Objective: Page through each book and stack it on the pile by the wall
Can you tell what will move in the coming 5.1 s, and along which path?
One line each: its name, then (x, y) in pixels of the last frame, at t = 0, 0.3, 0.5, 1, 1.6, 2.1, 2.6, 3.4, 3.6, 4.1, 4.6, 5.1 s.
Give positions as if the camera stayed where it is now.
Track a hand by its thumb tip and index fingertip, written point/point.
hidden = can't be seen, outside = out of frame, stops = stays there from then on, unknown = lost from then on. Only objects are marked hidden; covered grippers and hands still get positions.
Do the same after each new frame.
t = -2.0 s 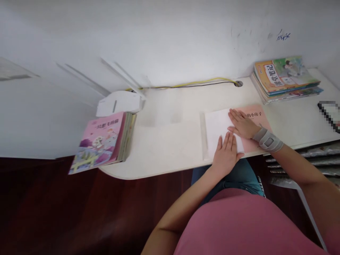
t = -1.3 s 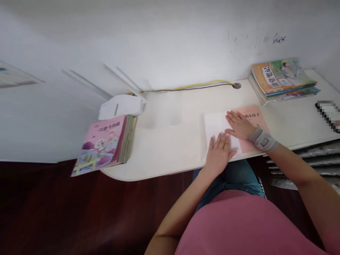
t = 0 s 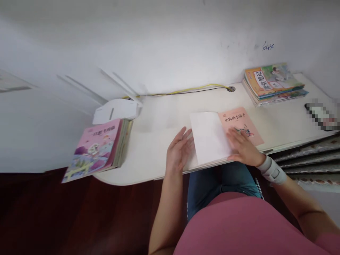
left hand: (189, 139)/(186, 129) (185, 137)/(184, 127) (176, 126)/(189, 119) (226, 123)/(225, 113) (234, 129)/(224, 114) (234, 130)/(223, 113) (222, 131)/(213, 118) (209, 118)/(206, 118) (206, 119)/(206, 119) (206, 120)/(205, 113) (222, 128)/(219, 120) (205, 125)/(199, 122)
right hand: (228, 155)/(227, 133) (262, 132)/(262, 124) (255, 137)/(254, 127) (243, 141)/(241, 129) (249, 129)/(242, 128) (244, 114)/(235, 120) (244, 124)/(241, 111) (244, 118)/(247, 110) (244, 120)/(242, 111) (240, 116)/(235, 105) (223, 129)/(220, 122) (226, 125)/(225, 121)

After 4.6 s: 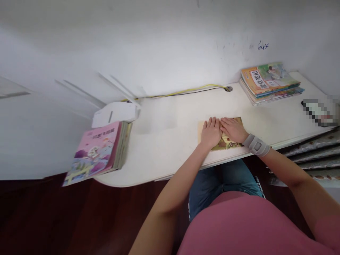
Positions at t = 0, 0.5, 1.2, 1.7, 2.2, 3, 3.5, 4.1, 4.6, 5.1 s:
yellow picture book with a house on the cover: (222, 134) (221, 135) (220, 133) (222, 134) (223, 136) (233, 113) (262, 70) (264, 74) stops
left hand: (220, 127)/(217, 119) (203, 125)/(198, 123) (198, 120)/(198, 120) (198, 122)/(200, 122) (207, 121)/(202, 123) (207, 115)/(204, 114) (246, 77)/(246, 74) (243, 77)/(239, 74) (169, 123)/(166, 122) (167, 112)/(169, 114)
right hand: (221, 129)/(219, 122) (224, 124)/(224, 121) (232, 115)/(230, 115) (231, 118)/(234, 119) (231, 119)/(232, 118) unknown

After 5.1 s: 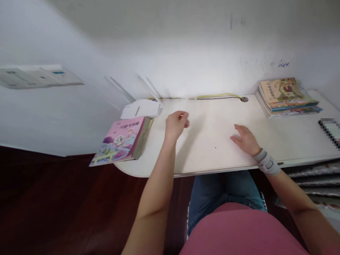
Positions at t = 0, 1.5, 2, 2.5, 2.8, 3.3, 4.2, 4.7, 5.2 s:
pink picture book: (119, 140) (123, 141) (190, 119) (214, 135) (214, 137) (214, 136) (222, 135) (220, 129) (224, 135)
clear plastic book cover: (205, 120) (226, 137) (234, 139) (234, 139) (234, 139) (234, 139) (234, 139) (234, 139) (245, 137)
left hand: (188, 114)/(189, 116) (146, 139)/(139, 135) (174, 127)/(172, 118) (200, 137)/(203, 130) (200, 139)/(200, 134) (201, 138)/(202, 136) (246, 151)/(241, 127) (228, 151)/(225, 132) (240, 154)/(245, 137)
right hand: (230, 137)/(232, 126) (248, 149)/(248, 140) (248, 150)/(247, 140) (247, 150)/(247, 141) (247, 150)/(247, 140) (225, 162)/(222, 149) (237, 149)/(236, 152) (220, 149)/(224, 156) (246, 149)/(240, 147)

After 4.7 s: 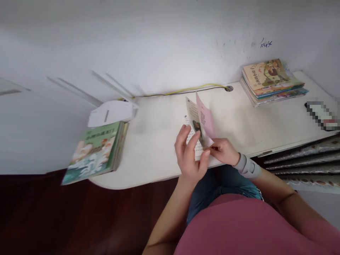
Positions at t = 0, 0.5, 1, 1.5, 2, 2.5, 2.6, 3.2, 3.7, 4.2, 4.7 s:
pink picture book: (200, 127) (209, 132) (208, 133) (208, 134) (209, 136) (209, 136) (210, 136) (214, 133) (217, 131) stops
clear plastic book cover: (228, 129) (235, 129) (239, 128) (240, 129) (240, 128) (242, 127) (241, 127) hidden hidden hidden hidden
left hand: (208, 152)/(199, 133) (229, 148)/(231, 131) (225, 144)/(231, 135) (228, 144)/(235, 135) (229, 147)/(236, 138) (229, 148)/(238, 139) (230, 147)/(238, 139) (229, 143)/(224, 126) (194, 138)/(187, 128) stops
right hand: (204, 149)/(211, 154) (233, 143)/(228, 141) (243, 139)/(239, 131) (246, 136)/(241, 128) (245, 135)/(242, 125) (241, 138)/(240, 131) (242, 138)/(239, 131) (243, 138)/(241, 129) (214, 153)/(214, 136) (212, 156)/(216, 134) (213, 153)/(219, 133)

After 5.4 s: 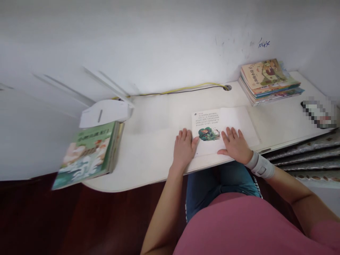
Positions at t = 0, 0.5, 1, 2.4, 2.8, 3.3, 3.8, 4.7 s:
pink picture book: (222, 131) (222, 131) (222, 131) (233, 126) (241, 124) (234, 125) (229, 129) (236, 126)
left hand: (196, 138)/(190, 132) (195, 138)/(191, 133) (198, 133)/(199, 132) (213, 127)/(210, 122) (230, 127)/(229, 129) (212, 133)/(208, 127) (202, 137)/(197, 125) (206, 140)/(202, 131)
right hand: (217, 152)/(222, 132) (221, 151)/(225, 132) (220, 150)/(225, 130) (220, 152)/(224, 126) (236, 145)/(236, 127) (217, 136)/(214, 121) (204, 152)/(197, 135) (217, 141)/(214, 126)

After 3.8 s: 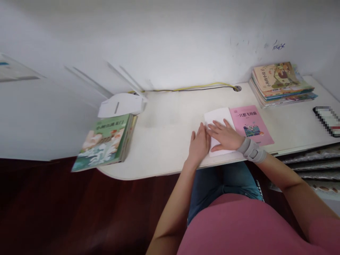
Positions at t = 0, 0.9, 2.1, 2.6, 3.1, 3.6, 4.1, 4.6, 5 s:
pink picture book: (237, 130) (244, 127) (243, 130) (242, 131) (242, 131) (242, 131) (241, 132) (239, 133) (236, 133)
left hand: (209, 135)/(205, 123) (213, 139)/(209, 129) (220, 133)/(209, 122) stops
right hand: (210, 150)/(205, 132) (224, 141)/(222, 125) (226, 115)/(227, 109) (226, 118)/(227, 113) (226, 119)/(226, 115) (223, 115)/(222, 109) (226, 150)/(224, 132) (221, 152)/(222, 131) (237, 133)/(235, 122)

